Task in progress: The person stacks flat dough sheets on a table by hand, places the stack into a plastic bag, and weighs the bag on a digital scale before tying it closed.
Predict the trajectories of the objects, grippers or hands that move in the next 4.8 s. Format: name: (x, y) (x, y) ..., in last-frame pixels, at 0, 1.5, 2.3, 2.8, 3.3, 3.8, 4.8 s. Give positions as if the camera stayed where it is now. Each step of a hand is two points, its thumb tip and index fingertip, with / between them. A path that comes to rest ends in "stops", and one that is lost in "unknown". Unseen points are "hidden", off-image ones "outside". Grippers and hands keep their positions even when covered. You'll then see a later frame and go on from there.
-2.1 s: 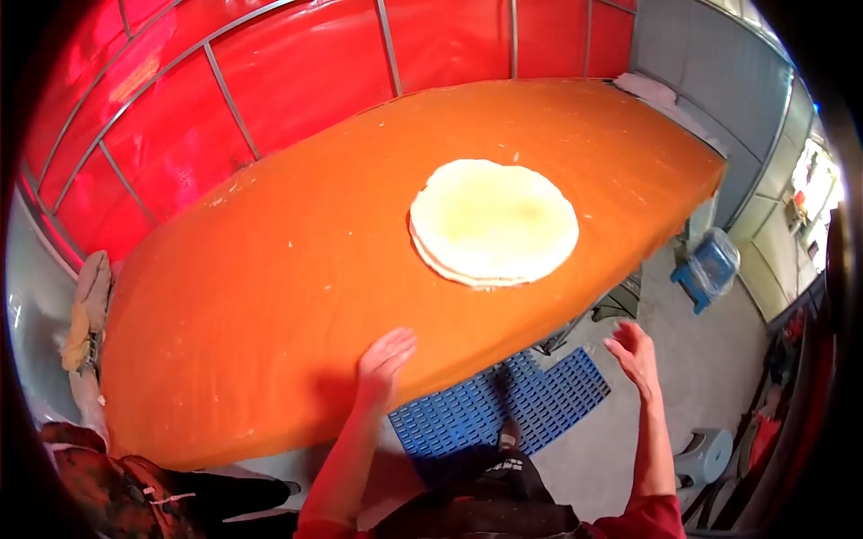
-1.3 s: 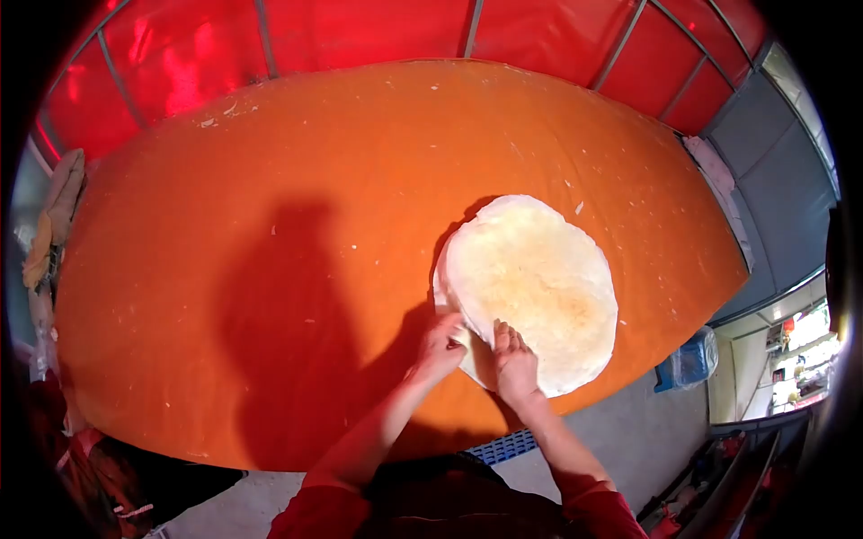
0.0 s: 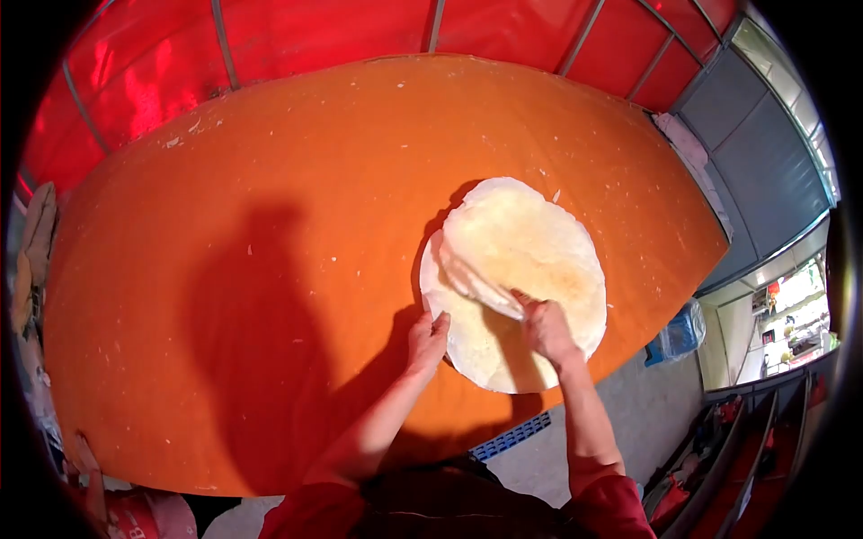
bunch of round dough sheets: (520, 253) (536, 253) (517, 270) (524, 320) (528, 321) (517, 333) (268, 392)
left hand: (450, 318)/(443, 310) (447, 341)/(439, 326) (456, 311)/(468, 316) (383, 274)/(409, 264) (465, 316)/(454, 293) (464, 351)/(452, 315) (214, 456)/(214, 440)
right hand: (528, 318)/(514, 293) (534, 322)/(522, 300) (532, 349)/(521, 324) (604, 360)/(614, 331) (593, 359)/(598, 339) (598, 359)/(597, 340) (338, 331)/(329, 321)

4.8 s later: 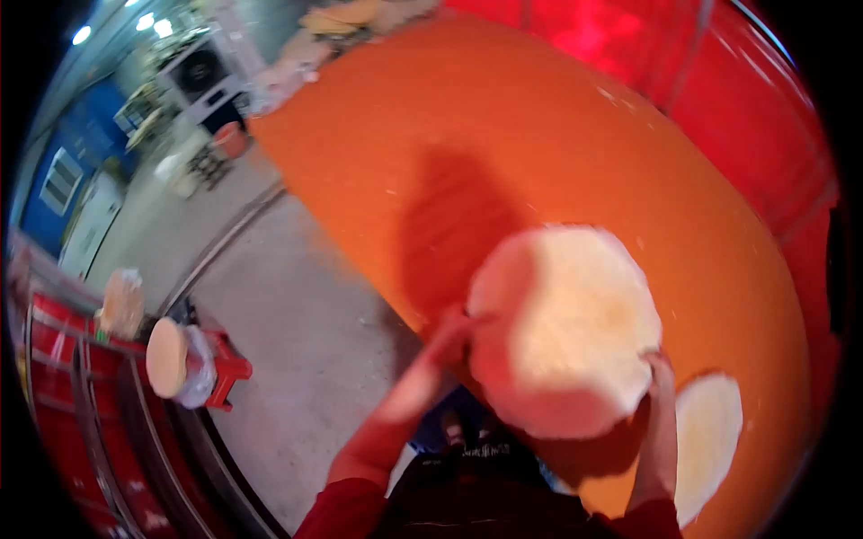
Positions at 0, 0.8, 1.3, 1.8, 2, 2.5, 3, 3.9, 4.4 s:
bunch of round dough sheets: (564, 331) (572, 334) (582, 341) (584, 338) (568, 331) (339, 227) (184, 235) (81, 274) (111, 300)
left hand: (497, 319)/(498, 307) (496, 315)/(487, 311) (505, 321)/(506, 318) (464, 281)/(506, 298) (501, 318)/(505, 303) (274, 228)/(279, 222) (169, 278)/(175, 275) (78, 299)/(82, 301) (113, 306)/(116, 305)
right hand: (643, 358)/(641, 345) (635, 346)/(642, 340) (639, 359)/(643, 354) (663, 355)/(647, 350) (633, 371)/(632, 364) (405, 219)/(412, 207) (189, 194)/(191, 195) (79, 252)/(77, 255) (106, 288)/(106, 288)

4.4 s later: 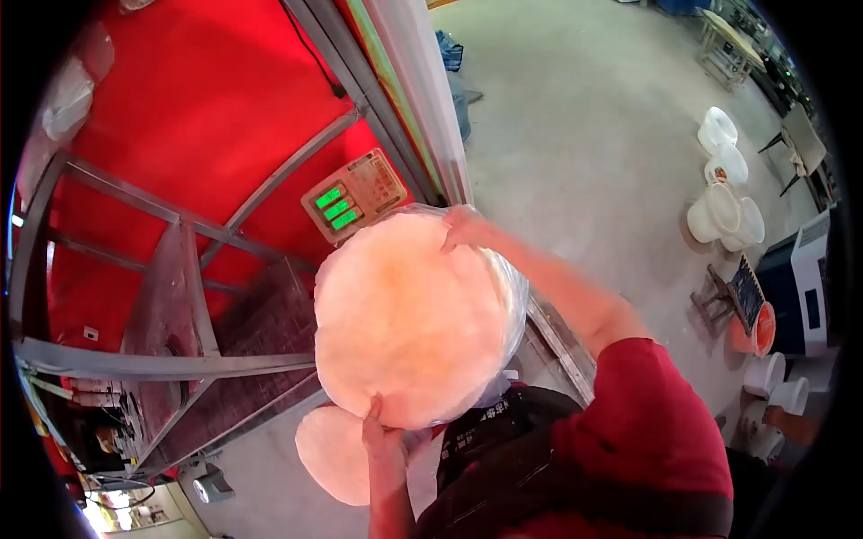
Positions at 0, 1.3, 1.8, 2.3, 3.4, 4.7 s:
left hand: (376, 398)/(389, 389) (342, 374)/(354, 362) (365, 494)/(366, 488) outside outside outside
right hand: (448, 247)/(453, 237) (477, 224)/(469, 231) (446, 275)/(442, 266) outside outside outside

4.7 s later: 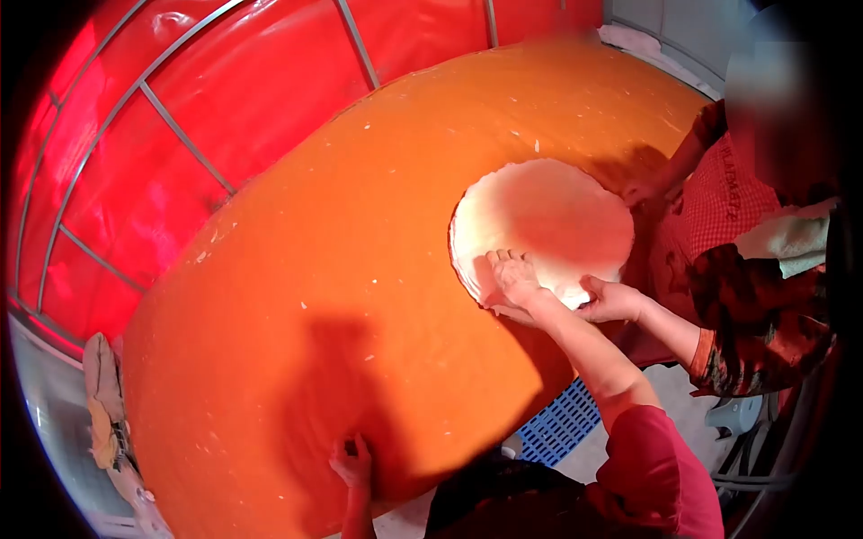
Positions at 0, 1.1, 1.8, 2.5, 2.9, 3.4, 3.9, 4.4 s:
round dough sheet: (542, 233) (565, 169) (386, 370) (388, 367) (395, 367) (405, 385) (355, 455) outside
left hand: (357, 437)/(354, 444) (356, 446)/(355, 451) (313, 437)/(333, 420) (333, 426)/(336, 417) (329, 413)/(321, 407) (335, 439)/(340, 429) (288, 501)/(273, 489) outside
right hand: (488, 299)/(494, 259) (577, 135)/(580, 138) (403, 448)/(394, 441) (420, 449)/(405, 427) (478, 344)/(485, 341) (477, 355)/(474, 343) (422, 438)/(416, 425) outside

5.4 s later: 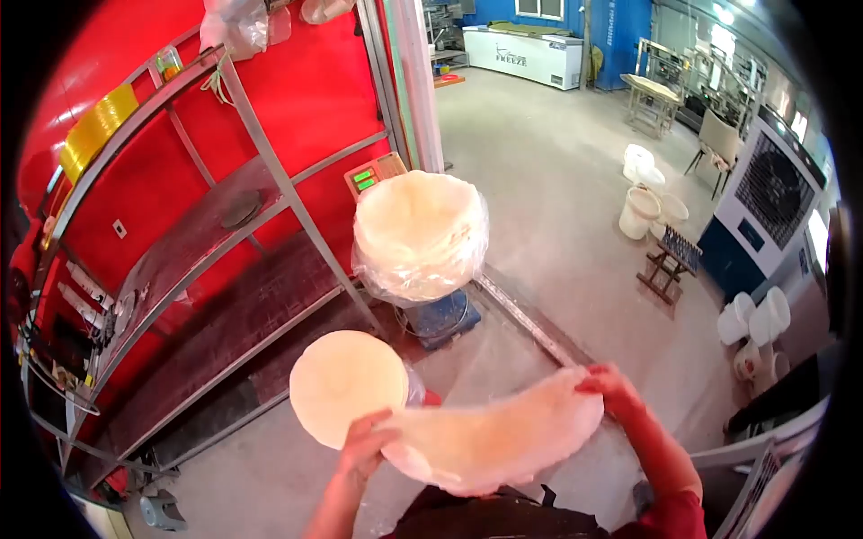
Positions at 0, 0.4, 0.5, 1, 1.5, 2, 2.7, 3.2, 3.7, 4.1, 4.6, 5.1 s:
round dough sheet: (488, 434) (427, 156) (415, 147) (421, 214) (414, 213) stops
clear plastic bag: (421, 267) (421, 267) (421, 267) (421, 267) (421, 267) (422, 234) (417, 226) (397, 193) (420, 233) (424, 194) (406, 189) (407, 161)
left hand: (397, 433)/(393, 411) (356, 172)/(341, 158) (361, 173)/(343, 163) (398, 250)/(377, 246) (360, 278)/(366, 294) (365, 259)/(372, 262) (352, 244)/(347, 248) (334, 205)/(333, 211) (414, 270)/(415, 273) (407, 222)/(404, 223) (375, 203)/(376, 207) (368, 164)/(363, 157)
right hand: (581, 383)/(574, 382) (496, 118)/(490, 112) (474, 120)/(469, 116) (457, 190)/(463, 190) (505, 176)/(509, 180) (442, 179)/(450, 184) (437, 171)/(440, 166) (415, 145)/(419, 143) (482, 194)/(483, 195) (493, 147)/(492, 145) (440, 143)/(437, 144) (418, 112)/(411, 117)

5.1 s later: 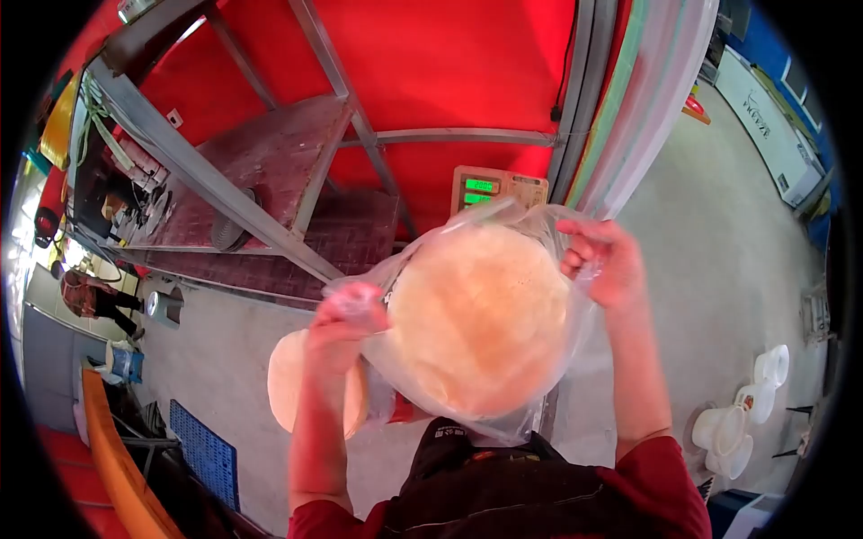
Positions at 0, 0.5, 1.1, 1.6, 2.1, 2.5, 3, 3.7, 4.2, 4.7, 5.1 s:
clear plastic bag: (475, 321) (480, 336) (477, 317) (467, 299) (463, 320) (469, 326) (472, 326) (473, 329) (474, 327) (474, 333) (489, 323)
left hand: (368, 327)/(383, 290) (429, 370)/(428, 353) (413, 262)/(412, 256) (381, 263)/(382, 290) (439, 342)/(448, 262) (471, 338)/(469, 300) (467, 330)/(464, 313) (478, 297)/(475, 291) (491, 334)/(490, 324) (478, 337)/(477, 339) (475, 336)/(474, 335)
right hand: (578, 238)/(557, 233) (546, 333)/(540, 311) (548, 265)/(546, 264) (537, 244)/(544, 278) (443, 296)/(444, 304) (458, 311)/(450, 299) (509, 288)/(499, 288) (469, 380)/(468, 369) (466, 376)/(469, 366) (468, 297)/(458, 289) (472, 305)/(459, 297)

